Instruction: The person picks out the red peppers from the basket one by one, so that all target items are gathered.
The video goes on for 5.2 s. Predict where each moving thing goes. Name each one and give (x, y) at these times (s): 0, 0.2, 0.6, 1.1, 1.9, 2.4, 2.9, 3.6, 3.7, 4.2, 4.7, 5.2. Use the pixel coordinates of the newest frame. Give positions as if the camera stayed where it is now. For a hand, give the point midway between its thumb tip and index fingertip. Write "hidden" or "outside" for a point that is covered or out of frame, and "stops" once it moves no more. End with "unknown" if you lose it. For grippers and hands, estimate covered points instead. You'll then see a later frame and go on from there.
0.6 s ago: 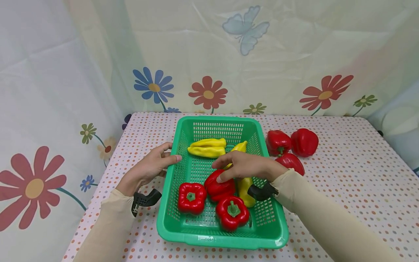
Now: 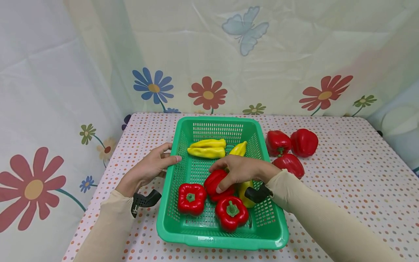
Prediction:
red bell pepper: (219, 186) (221, 183) (225, 175) (234, 167) (258, 157) (277, 154) (300, 154) (313, 153) (314, 153) (319, 156) (319, 160) (317, 164)
right hand: (223, 181) (224, 178) (230, 170) (240, 161) (267, 148) (289, 144) (312, 145) (326, 146) (327, 145) (331, 148) (331, 151) (332, 156)

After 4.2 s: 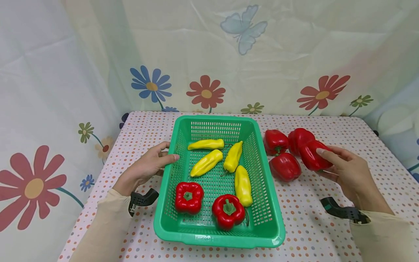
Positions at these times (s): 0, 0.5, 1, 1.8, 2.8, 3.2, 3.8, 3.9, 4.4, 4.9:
red bell pepper: (316, 155) (315, 159) (314, 163) (312, 164) (311, 164) (310, 164) stops
right hand: (327, 148) (327, 151) (328, 156) (329, 156) (326, 157) stops

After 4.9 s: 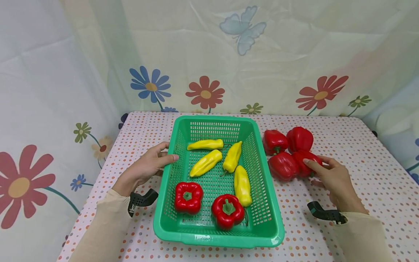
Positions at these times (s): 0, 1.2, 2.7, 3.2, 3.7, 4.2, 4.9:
red bell pepper: (228, 211) (228, 211) (226, 210) (226, 208) (232, 197) (245, 188) (263, 183)
right hand: (324, 158) (268, 157) (227, 213) (227, 212) (234, 198) (250, 185) (273, 177)

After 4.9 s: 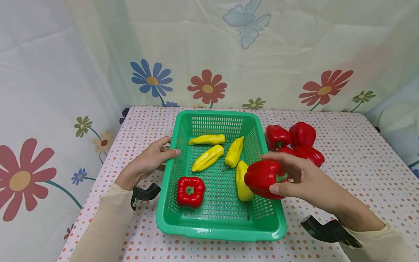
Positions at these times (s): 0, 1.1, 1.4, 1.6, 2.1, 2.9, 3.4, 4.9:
red bell pepper: (265, 179) (298, 178) (300, 179) (299, 180) (297, 183) (295, 188) stops
right hand: (275, 173) (314, 171) (316, 171) (316, 171) (313, 175) (308, 179) stops

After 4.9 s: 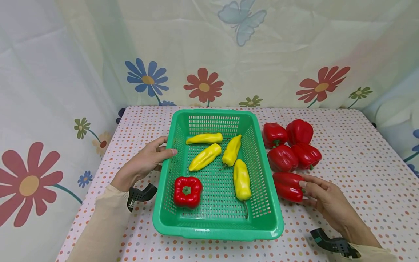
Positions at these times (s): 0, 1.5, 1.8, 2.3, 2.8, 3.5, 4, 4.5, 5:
right hand: (309, 178) (312, 178) (313, 177) (317, 173) (308, 161) (249, 147) (210, 160) (191, 181) (190, 192)

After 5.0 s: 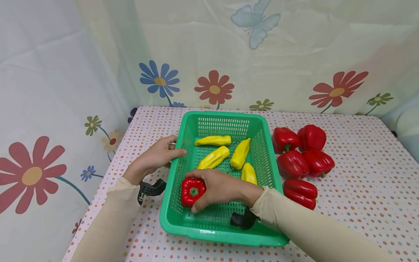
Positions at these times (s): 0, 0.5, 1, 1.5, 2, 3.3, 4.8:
red bell pepper: (194, 192) (196, 187) (211, 181) (229, 175) (242, 171) (278, 170) (331, 177)
right hand: (196, 193) (199, 187) (214, 179) (236, 169) (250, 164) (293, 161) (351, 170)

